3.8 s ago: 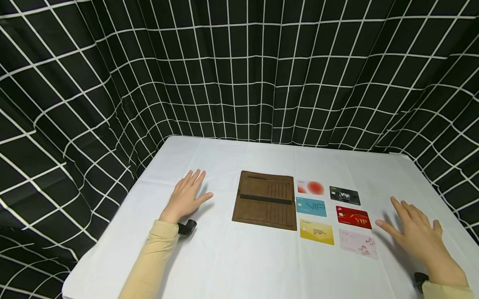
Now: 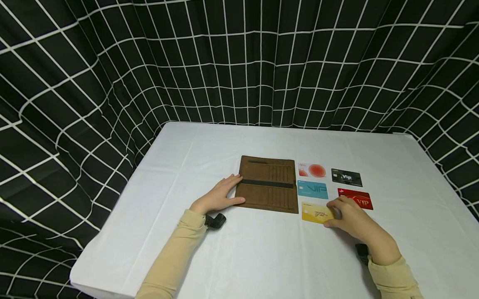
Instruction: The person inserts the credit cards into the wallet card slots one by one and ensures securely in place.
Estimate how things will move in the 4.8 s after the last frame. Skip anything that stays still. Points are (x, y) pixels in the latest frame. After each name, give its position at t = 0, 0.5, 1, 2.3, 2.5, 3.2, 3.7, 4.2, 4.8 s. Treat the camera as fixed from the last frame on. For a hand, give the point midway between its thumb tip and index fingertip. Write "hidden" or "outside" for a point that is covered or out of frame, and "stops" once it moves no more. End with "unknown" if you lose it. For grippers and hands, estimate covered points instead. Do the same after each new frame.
yellow card: (318, 213) (318, 214) (319, 213) (316, 212) (315, 203) (294, 193) (286, 195) (283, 197) (279, 198)
right hand: (329, 217) (329, 219) (330, 217) (333, 210) (332, 202) (312, 192) (303, 193) (298, 192) (291, 192)

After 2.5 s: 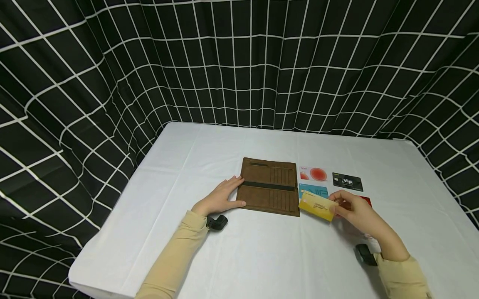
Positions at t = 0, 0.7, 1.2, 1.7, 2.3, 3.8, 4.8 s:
yellow card: (317, 206) (297, 196) (288, 197) (285, 199) (281, 200) (276, 199) (272, 199)
right hand: (334, 206) (314, 195) (305, 195) (300, 195) (293, 194) (288, 195) (280, 197)

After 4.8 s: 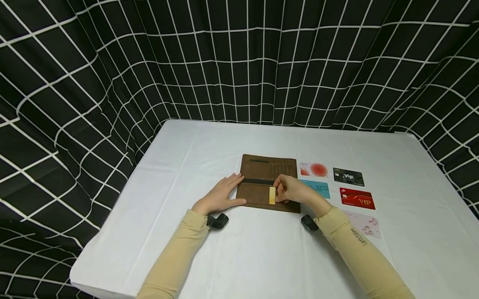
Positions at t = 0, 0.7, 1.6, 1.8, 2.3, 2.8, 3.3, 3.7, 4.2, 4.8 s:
right hand: (280, 194) (277, 194) (277, 194) (276, 194) (286, 200) (317, 200) (359, 203) (376, 210) (380, 218) (378, 224)

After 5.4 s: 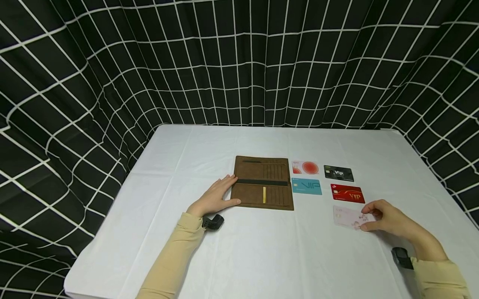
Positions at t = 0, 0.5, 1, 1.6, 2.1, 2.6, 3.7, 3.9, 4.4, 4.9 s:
pale pink floral card: (351, 218) (351, 219) (347, 210) (324, 201) (302, 193) (288, 187) (279, 189) (278, 191) (277, 195) (275, 194)
right hand: (366, 221) (366, 220) (363, 208) (339, 198) (319, 193) (304, 186) (295, 188) (294, 190) (291, 191) (287, 190)

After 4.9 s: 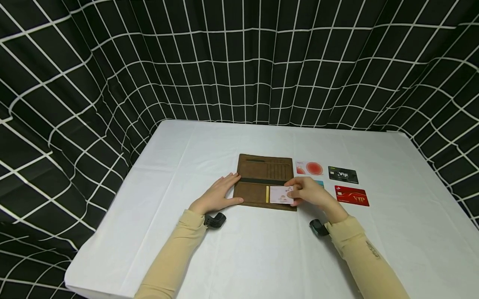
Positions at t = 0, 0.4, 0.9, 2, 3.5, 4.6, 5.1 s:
right hand: (291, 191) (285, 191) (283, 191) (288, 195) (282, 196) stops

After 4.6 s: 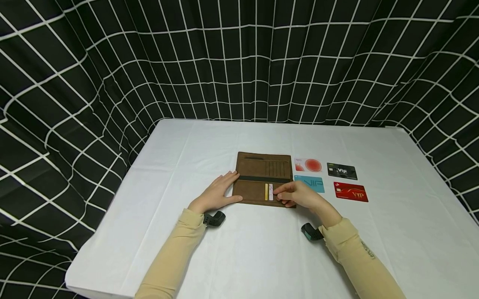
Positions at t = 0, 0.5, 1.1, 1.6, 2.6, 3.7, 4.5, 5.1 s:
right hand: (281, 195) (281, 196) (288, 195) (315, 188) (360, 185) (367, 187) (364, 192) (367, 192)

